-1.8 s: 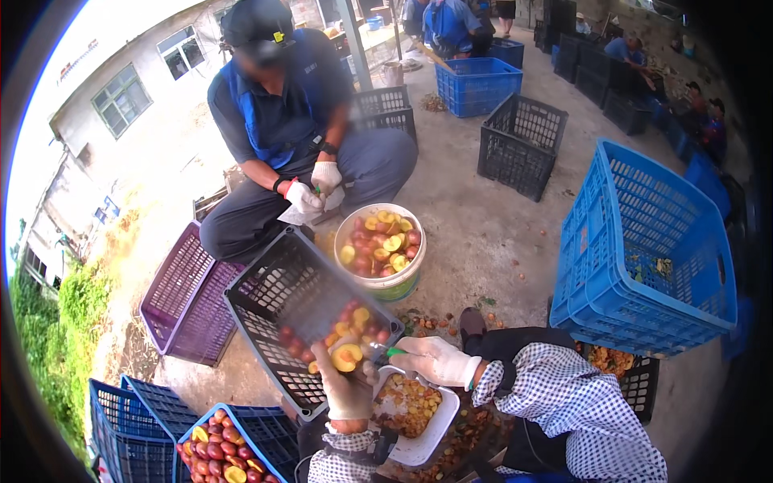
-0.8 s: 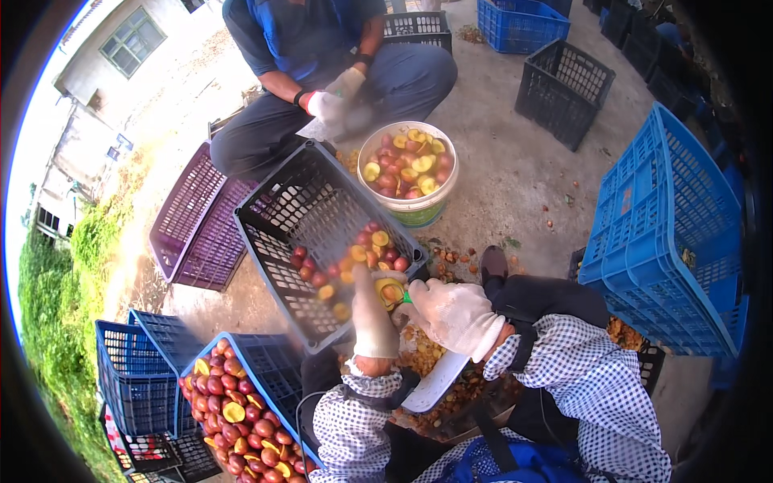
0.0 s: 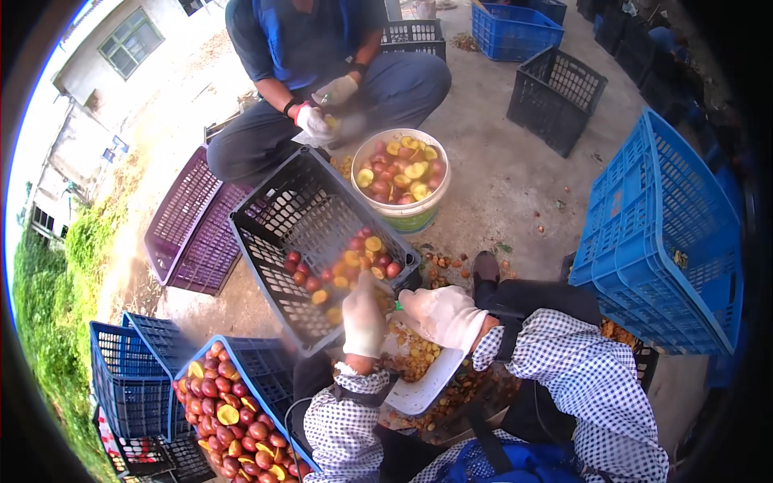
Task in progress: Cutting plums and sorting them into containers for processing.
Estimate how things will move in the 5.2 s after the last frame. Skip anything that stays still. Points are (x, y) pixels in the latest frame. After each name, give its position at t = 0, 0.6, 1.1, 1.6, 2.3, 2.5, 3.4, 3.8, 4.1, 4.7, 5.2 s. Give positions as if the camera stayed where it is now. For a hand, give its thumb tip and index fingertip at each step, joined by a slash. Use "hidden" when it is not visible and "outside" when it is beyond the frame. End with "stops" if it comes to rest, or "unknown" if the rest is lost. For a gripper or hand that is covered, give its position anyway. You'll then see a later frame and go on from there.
green-handled pitting tool: (397, 304) (437, 338) (418, 305) (410, 291) (451, 265) (455, 270) (456, 353) (455, 359) (455, 364) (454, 369) (449, 372)
plum half: (382, 298) (360, 297) (359, 282) (340, 345) (312, 449) (347, 475) hidden hidden hidden hidden hidden
left hand: (369, 281)/(379, 285) (330, 273)/(373, 282) (323, 273)/(364, 259) (380, 273)/(405, 271) (309, 440)/(310, 422) (350, 468)/(339, 461) outside outside outside (339, 471)/(315, 470) outside/(317, 482)
right hand: (397, 316)/(412, 304) (441, 344)/(443, 332) (414, 316)/(422, 305) (412, 301)/(410, 289) (447, 281)/(452, 277) (453, 283)/(459, 282) (453, 363)/(463, 359) (453, 369)/(461, 361) (452, 374)/(460, 363) (453, 379)/(460, 369) (449, 382)/(456, 370)

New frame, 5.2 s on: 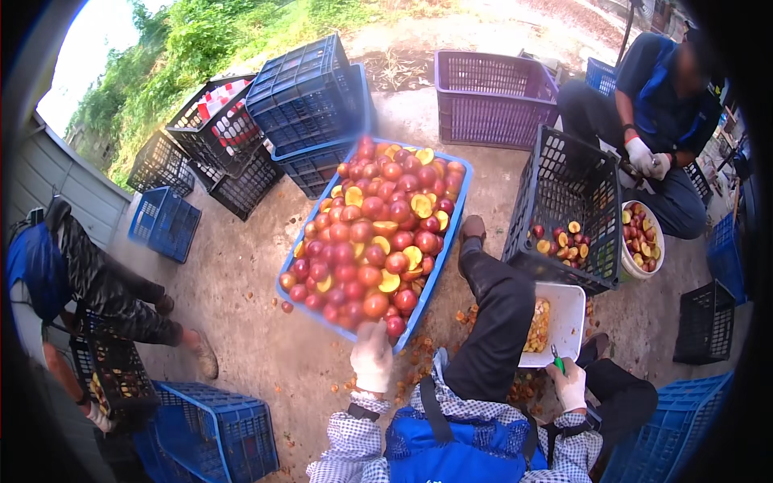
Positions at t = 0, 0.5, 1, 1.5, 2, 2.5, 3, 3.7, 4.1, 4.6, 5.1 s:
green-handled pitting tool: (558, 361) (599, 335) (645, 317) (644, 333) (659, 305) (627, 290) (619, 291) (599, 292) (612, 292) (597, 311) (600, 317)
plum half: hidden hidden hidden hidden (635, 203) (618, 275) (615, 279) (612, 275) (608, 272) (603, 268) (530, 249)
left hand: (386, 336)/(383, 322) (394, 326)/(387, 315) (565, 226)/(563, 217) (554, 262)/(547, 248) (629, 186)/(639, 202) (620, 251)/(626, 272) (618, 258)/(625, 273) (617, 255)/(614, 270) (623, 267)/(620, 278) (607, 245)/(607, 257) (555, 258)/(538, 241)
right hand: (552, 367)/(559, 366) (595, 343)/(593, 341) (639, 325)/(636, 324) (636, 341)/(641, 334) (655, 305)/(643, 302) (620, 299)/(621, 293) (613, 297)/(619, 304) (595, 298)/(596, 294) (611, 296)/(605, 301) (605, 321)/(596, 327) (594, 325)/(597, 324)

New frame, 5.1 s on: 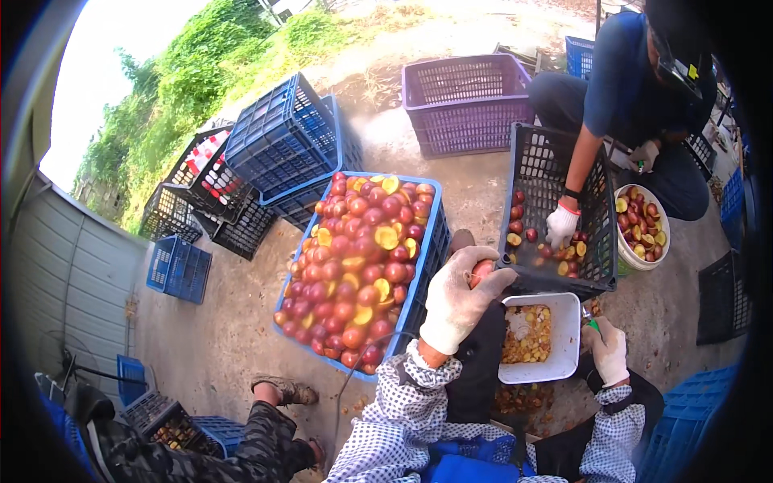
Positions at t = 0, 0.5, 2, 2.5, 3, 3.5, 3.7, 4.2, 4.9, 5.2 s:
green-handled pitting tool: (593, 324) (597, 330) (691, 395) (687, 354) (673, 347) (647, 309) (635, 304) (612, 301) (600, 307) (599, 336)
plum half: hidden hidden (523, 256) (550, 257) (585, 260) (631, 263) (622, 285) (611, 280) (606, 290) (606, 308)
left hand: (511, 279)/(493, 262) (402, 266)/(386, 246) (507, 263)/(502, 250) (505, 274)/(503, 267) (528, 278)/(528, 266) (626, 242)/(629, 257) (613, 256)/(625, 274) (599, 246)/(613, 276) (603, 268)/(597, 292) (608, 288)/(602, 310)
right hand: (587, 333)/(592, 332) (587, 335)/(593, 336) (691, 395)/(685, 393) (688, 357)/(675, 358) (667, 351)/(660, 344) (646, 315)/(636, 313) (632, 311)/(629, 309) (606, 309)/(615, 304) (595, 311)/(595, 316) (600, 324)/(585, 345)

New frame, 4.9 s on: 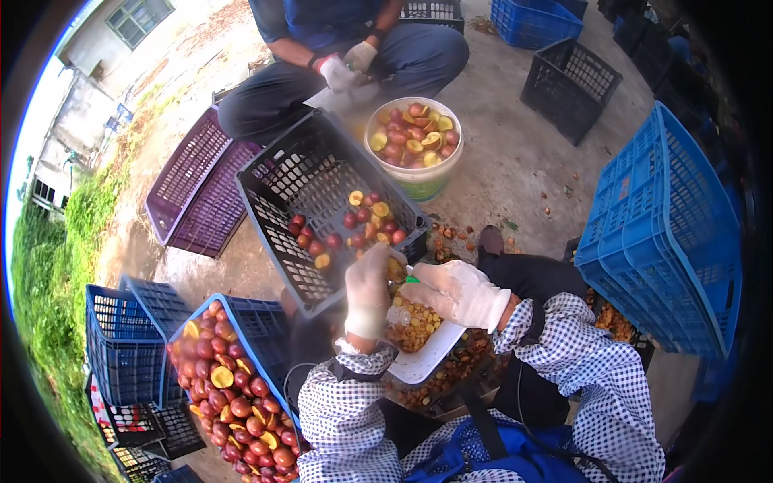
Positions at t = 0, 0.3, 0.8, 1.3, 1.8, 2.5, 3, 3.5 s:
green-handled pitting tool: (411, 280) (440, 299) (441, 286) (442, 282) (473, 291) (465, 290) (521, 215) (535, 198)
plum half: (394, 270) (409, 284) (364, 241) (276, 385) hidden hidden hidden hidden
plum half: hidden hidden hidden hidden (286, 411) (312, 378) (325, 361) (377, 407)
left hand: (378, 247)/(400, 265) (402, 255)/(421, 274) (344, 229)/(360, 222) (285, 376)/(268, 366) (210, 435)/(205, 435) (171, 404)/(173, 398) (363, 365)/(345, 357) (385, 401)/(383, 392)
right hand: (405, 293)/(417, 289) (429, 291)/(435, 318) (443, 298)/(457, 289) (445, 291)/(452, 281) (475, 297)/(484, 289) (467, 298)/(475, 289) (517, 222)/(526, 225) (527, 190)/(532, 204)

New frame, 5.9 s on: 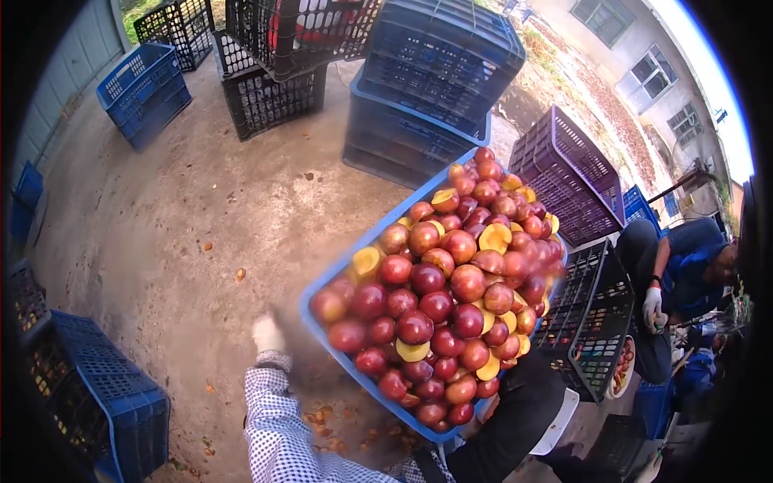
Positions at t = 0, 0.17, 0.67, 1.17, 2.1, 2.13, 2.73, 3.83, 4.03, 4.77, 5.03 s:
green-handled pitting tool: hidden hidden hidden hidden (650, 463) (657, 459) (620, 413) (645, 415) (640, 410) (612, 406) (622, 405)
plum half: hidden hidden hidden hidden hidden hidden (565, 352) (636, 394) (636, 395) (612, 395) (613, 395)
left hand: (273, 318)/(267, 311) (266, 330)/(254, 323) (472, 225)/(468, 202) (429, 281)/(411, 236) (524, 255)/(518, 207) (565, 258)/(557, 215) (563, 358)/(562, 348) (650, 370)/(640, 390) (649, 370)/(639, 393) (624, 382)/(614, 390) (613, 393)/(617, 393)
right hand: (658, 448)/(655, 454) (658, 466)/(654, 472) outside outside/(603, 482) (650, 463)/(645, 455) (658, 459)/(652, 451) (624, 411)/(615, 409) (642, 421)/(643, 415) (638, 415)/(639, 413) (609, 410)/(607, 415) (623, 411)/(609, 417)

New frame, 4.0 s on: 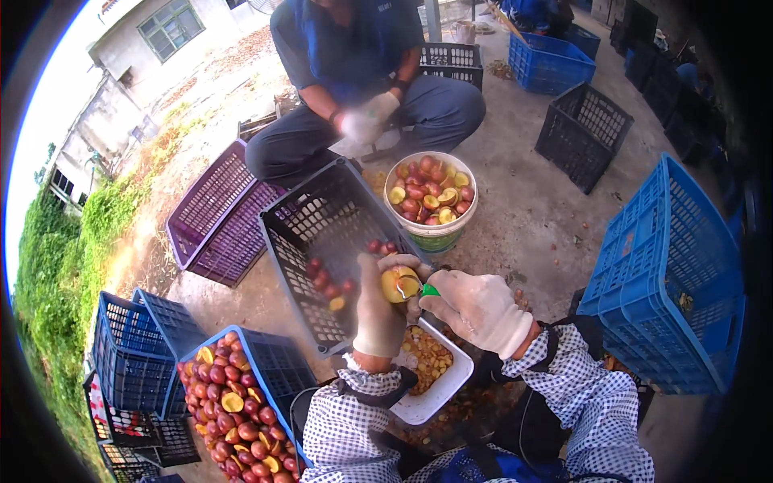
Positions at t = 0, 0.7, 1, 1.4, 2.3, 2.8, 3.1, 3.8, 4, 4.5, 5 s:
green-handled pitting tool: (425, 290) (418, 307) (413, 303) (415, 317) (445, 361) (446, 352) (441, 292) (444, 259) (436, 273) (414, 302) (427, 333)
plum half: (400, 284) (401, 300) (400, 301) (401, 307) hidden hidden hidden hidden hidden hidden hidden
plum half: hidden hidden hidden hidden hidden hidden hidden (402, 268) (391, 277) (397, 287) hidden
left hand: (360, 258)/(411, 261) (389, 278)/(403, 286) (400, 297)/(404, 289) (393, 282)/(409, 294) (388, 237)/(383, 244) (388, 286)/(382, 276) (368, 227)/(379, 232) (379, 255)/(409, 250) (371, 256)/(407, 254) (381, 269)/(404, 273) (386, 289)/(389, 279)
right hand: (426, 304)/(435, 285) (416, 319)/(433, 311) (416, 314)/(420, 331) (410, 328)/(419, 323) (448, 370)/(459, 362) (446, 360)/(458, 351) (440, 305)/(444, 294) (447, 276)/(451, 279) (430, 285)/(439, 276) (413, 312)/(425, 309) (426, 345)/(436, 338)

